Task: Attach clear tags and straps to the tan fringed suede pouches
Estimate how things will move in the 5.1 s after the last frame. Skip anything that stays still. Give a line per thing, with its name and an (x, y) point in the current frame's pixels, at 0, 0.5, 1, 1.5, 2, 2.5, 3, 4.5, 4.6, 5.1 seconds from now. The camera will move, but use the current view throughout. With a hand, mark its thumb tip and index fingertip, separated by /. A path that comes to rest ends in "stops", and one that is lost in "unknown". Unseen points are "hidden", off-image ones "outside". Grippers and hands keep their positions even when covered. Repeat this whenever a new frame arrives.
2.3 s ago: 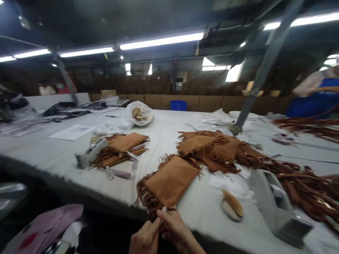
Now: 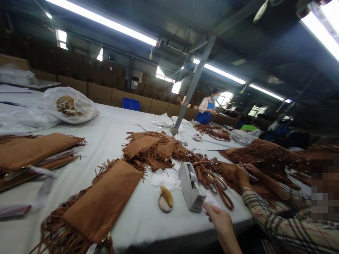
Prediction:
tan fringed suede pouch with wrapped strap: hidden hidden (107, 195) (105, 194) (108, 194) (107, 194) (107, 195) (108, 203) (108, 202) (109, 193)
right hand: (205, 200)/(203, 205) (201, 222)/(200, 235) outside outside outside outside outside/(95, 247) (132, 241)/(129, 245) (150, 216)/(147, 216) (169, 185)/(168, 188)

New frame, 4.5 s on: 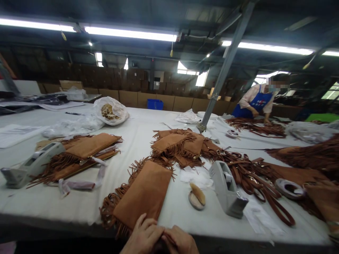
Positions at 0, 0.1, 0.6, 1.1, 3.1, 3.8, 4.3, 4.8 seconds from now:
tan fringed suede pouch with wrapped strap: (144, 193) (144, 192) (144, 185) stops
small translucent wrapping sheet: hidden hidden hidden hidden (182, 189) (178, 191) (168, 196) (163, 200)
left hand: (159, 242)/(164, 231) (159, 226)/(163, 225) (156, 212)/(157, 210) (154, 204)/(156, 204) (159, 200)/(159, 204) (158, 199)/(161, 199) (158, 203)/(160, 204) unknown
right hand: (167, 231)/(165, 234) (183, 213)/(179, 211) (200, 185)/(200, 189) (197, 175)/(196, 179) (176, 190)/(174, 194) (174, 188)/(175, 189) (166, 194)/(164, 198) (169, 192)/(166, 193)

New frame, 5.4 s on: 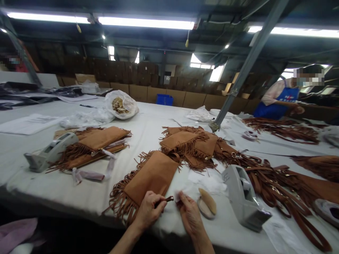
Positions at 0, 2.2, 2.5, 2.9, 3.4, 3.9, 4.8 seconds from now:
tan fringed suede pouch with wrapped strap: (152, 178) (156, 170) (150, 183) (149, 186) (150, 184) (146, 189) (147, 189)
small translucent wrapping sheet: (183, 197) hidden (162, 222) outside (128, 252) outside outside
left hand: (166, 201)/(166, 205) (131, 202)/(141, 198) (127, 223)/(136, 217) (135, 239)/(151, 253) (130, 243)/(134, 251) (121, 241)/outside (117, 226)/(121, 233)

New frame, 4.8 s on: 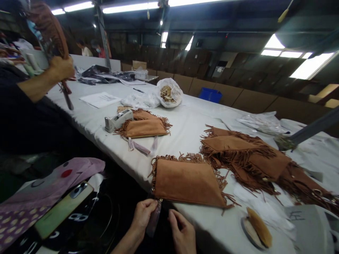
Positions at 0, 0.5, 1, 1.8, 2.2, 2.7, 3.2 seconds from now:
small translucent wrapping sheet: (154, 219) (151, 217) (153, 209) (156, 207) (154, 211) (152, 220) (156, 210)
left hand: (159, 199)/(159, 207) (152, 196)/(157, 203) (156, 204)/(159, 216) (154, 213)/(158, 202) (153, 216)/(163, 209) (140, 219)/(142, 210) (159, 205)/(159, 216)
right hand: (169, 210)/(167, 208) (158, 198)/(160, 211) (155, 200)/(156, 211) (155, 201)/(159, 211) (155, 200)/(157, 211) (158, 201)/(161, 213) (158, 201)/(159, 213)

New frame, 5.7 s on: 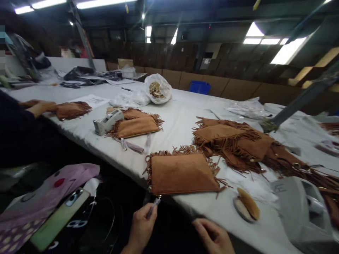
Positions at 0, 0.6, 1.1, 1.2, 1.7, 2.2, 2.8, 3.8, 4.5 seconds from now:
small translucent wrapping sheet: (154, 206) (156, 205) (154, 210) (158, 206) (159, 206) (160, 207) (155, 209) hidden (162, 206)
left hand: (158, 205)/(159, 210) (157, 205)/(162, 210) (156, 208)/(158, 200) (158, 209)/(160, 199) (158, 202)/(159, 204) (161, 203)/(158, 212) (159, 204)/(160, 213) (161, 209)/(162, 217) (154, 201)/(155, 202)
right hand: (187, 217)/(186, 225) (157, 199)/(160, 210) (158, 199)/(158, 211) (158, 200)/(158, 210) (160, 205)/(158, 210) (161, 206)/(160, 210) (167, 209)/(167, 202) (160, 195)/(162, 205) (223, 200)/(220, 198)

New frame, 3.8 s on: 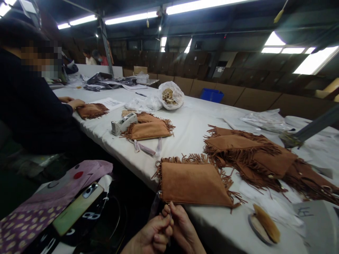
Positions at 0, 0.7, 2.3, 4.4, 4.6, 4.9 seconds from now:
tan fringed suede pouch with wrapped strap: (193, 183) (193, 184) (199, 188) (149, 134) stops
tan fringed suede pouch with bare strap: (233, 143) (233, 143) (233, 143) (273, 138) (272, 137) (254, 134)
left hand: (171, 215)/(171, 223) (163, 206)/(163, 208) (178, 175)/(170, 173) unknown
right hand: (171, 200)/(171, 211) (236, 215)/(232, 213) (234, 211)/(229, 211) (261, 148)/(261, 143) (267, 145)/(265, 145) (270, 136)/(266, 136)

